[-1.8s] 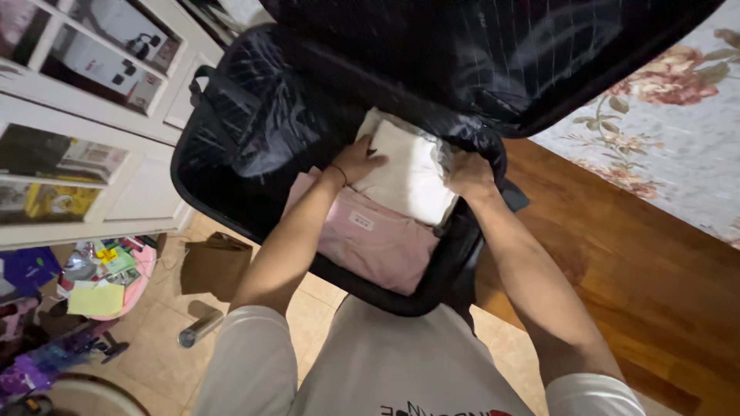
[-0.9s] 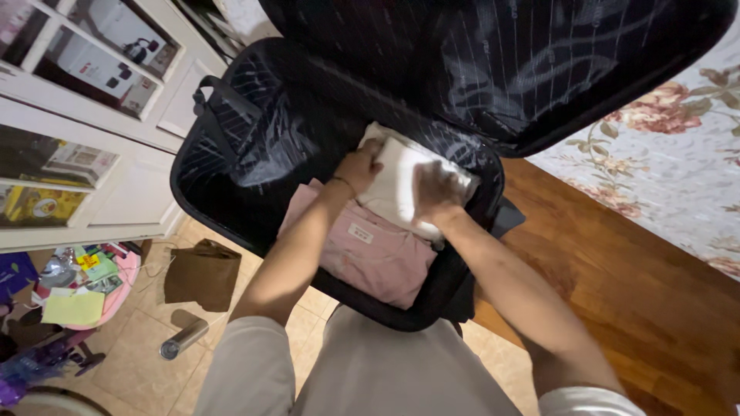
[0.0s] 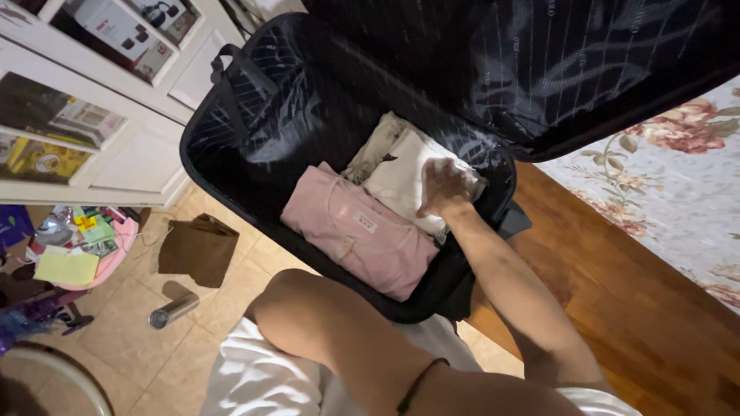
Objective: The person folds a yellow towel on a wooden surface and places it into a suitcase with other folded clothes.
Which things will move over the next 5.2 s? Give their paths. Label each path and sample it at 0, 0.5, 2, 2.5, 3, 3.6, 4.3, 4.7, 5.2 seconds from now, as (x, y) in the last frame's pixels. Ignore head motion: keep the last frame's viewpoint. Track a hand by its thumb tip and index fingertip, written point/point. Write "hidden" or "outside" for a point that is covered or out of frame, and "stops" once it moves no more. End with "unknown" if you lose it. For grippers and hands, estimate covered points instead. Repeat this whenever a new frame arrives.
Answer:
left hand: (471, 339)/(491, 315) (461, 257)/(477, 234) (332, 190)/(336, 181) (374, 169)/(380, 169) (397, 159)/(405, 133) (399, 199)/(418, 147) (410, 155)/(414, 138) (409, 160)/(416, 148) (402, 173)/(415, 144)
right hand: (418, 218)/(429, 158) (419, 220)/(431, 160) (350, 217)/(341, 191) (413, 212)/(425, 160) (408, 217)/(425, 163) (435, 225)/(447, 173) (422, 228)/(454, 178) (423, 228)/(455, 173) (425, 229)/(456, 172)

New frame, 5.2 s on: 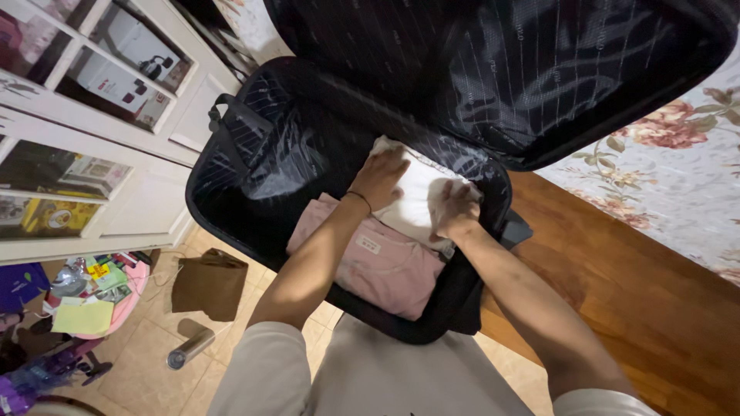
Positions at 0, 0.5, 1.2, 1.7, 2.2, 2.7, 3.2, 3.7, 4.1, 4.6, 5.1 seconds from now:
left hand: (400, 190)/(407, 160) (381, 212)/(409, 169) (341, 215)/(348, 208) (353, 211)/(359, 202) (393, 203)/(408, 169) (409, 236)/(420, 204) (467, 229)/(464, 195) (544, 331)/(532, 292) (552, 345)/(546, 305) (577, 353)/(577, 320) (675, 394)/(676, 371)
right hand: (430, 240)/(452, 180) (430, 242)/(451, 178) (414, 230)/(418, 183) (386, 264)/(373, 226) (411, 233)/(424, 196) (414, 221)/(423, 193) (443, 261)/(452, 225) (525, 332)/(539, 297) (529, 335)/(547, 308) (567, 347)/(584, 324) (674, 400)/(689, 384)

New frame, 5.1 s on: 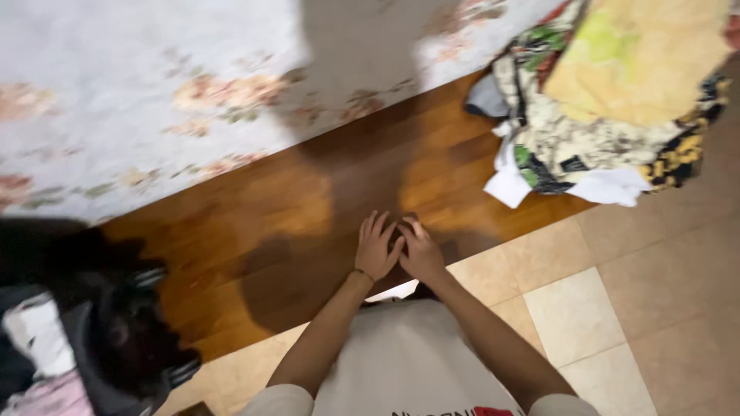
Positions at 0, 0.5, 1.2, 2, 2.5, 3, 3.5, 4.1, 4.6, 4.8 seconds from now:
yellow towel: (634, 58) (634, 58) (616, 71) (601, 75) (602, 72) (555, 100) (358, 203) (357, 208) (352, 216) (351, 207)
left hand: (401, 241)/(393, 222) (544, 141)/(547, 116) (585, 156)/(583, 150) (528, 154)/(522, 152) (435, 153)/(439, 154) (372, 221)/(377, 222) (233, 293)/(222, 283) (267, 285)/(266, 279) (218, 290)/(215, 285) (204, 288)/(204, 286)
right hand: (399, 248)/(400, 225) (607, 122)/(635, 107) (669, 71)/(714, 46) (627, 109)/(659, 86) (526, 183)/(526, 174) (475, 182)/(474, 179) (366, 246)/(366, 231) (381, 244)/(380, 240) (345, 273)/(343, 257) (356, 244)/(362, 214)

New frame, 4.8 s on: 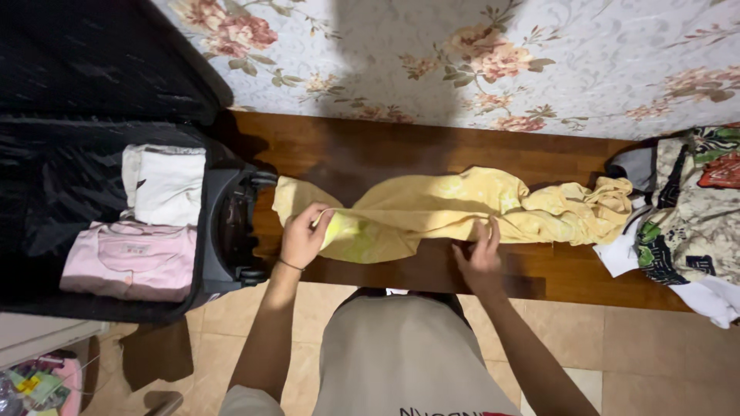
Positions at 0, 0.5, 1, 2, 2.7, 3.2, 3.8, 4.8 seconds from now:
yellow towel: (451, 210) (435, 199) (445, 191) (443, 191) (444, 209) (444, 216) (469, 214) (478, 216)
left hand: (331, 211)/(328, 209) (330, 132)/(329, 130) (438, 201)/(430, 174) (411, 284)/(403, 279) (427, 257)/(421, 206) (492, 279)/(499, 267) (538, 252)/(545, 225) (443, 237)/(437, 211)
right hand: (457, 246)/(478, 224) (524, 209)/(519, 208) (479, 205)/(482, 196) (523, 138)/(543, 126) (517, 235)/(546, 222) (545, 243)/(554, 234) (565, 242)/(567, 231) (537, 225)/(569, 195)

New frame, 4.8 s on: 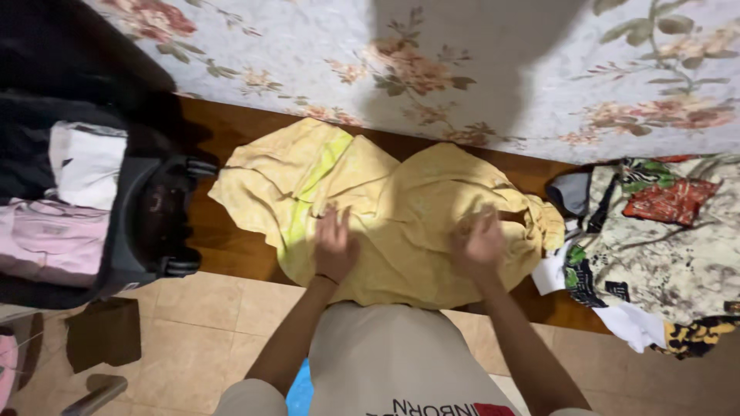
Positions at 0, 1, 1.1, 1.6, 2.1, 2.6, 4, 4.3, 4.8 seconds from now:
yellow towel: (393, 220) (379, 202) (380, 201) (372, 211) (382, 212) (394, 217) (390, 221) (394, 219) (398, 219)
left hand: (353, 238)/(347, 211) (276, 258)/(275, 235) (272, 262)/(271, 240) (263, 218)/(264, 219) (274, 240)/(273, 236) (307, 253)/(310, 238) (316, 228)/(306, 203) (310, 218)/(307, 203) (315, 225)/(315, 211)
right hand: (454, 232)/(485, 205) (404, 212)/(433, 195) (393, 215)/(415, 201) (348, 255)/(358, 249) (392, 263)/(392, 262) (417, 268)/(419, 262) (442, 236)/(457, 221) (486, 227)/(510, 213) (441, 235)/(456, 210)

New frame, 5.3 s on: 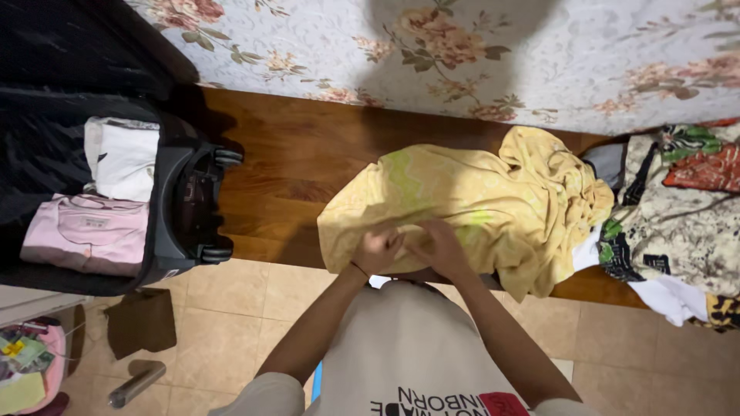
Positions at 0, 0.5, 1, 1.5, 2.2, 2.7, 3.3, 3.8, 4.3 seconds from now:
yellow towel: (468, 211) (469, 216) (489, 219) (494, 217) (504, 198) (458, 180) (352, 161) (349, 163) (419, 196)
left hand: (401, 239)/(394, 240) (362, 197)/(357, 196) (395, 222)/(397, 220) (401, 225)/(404, 224) (381, 178)/(384, 174) (216, 117)/(216, 116) (75, 103)/(74, 107) (21, 129)/(18, 126) (253, 90)/(242, 73)
right hand: (414, 243)/(421, 226) (415, 243)/(421, 237) (409, 242)/(409, 235) (408, 238)/(411, 229) (412, 201)/(419, 192) (434, 215)/(437, 203) (541, 210)/(534, 207) (622, 229)/(624, 214) (574, 188)/(591, 164)

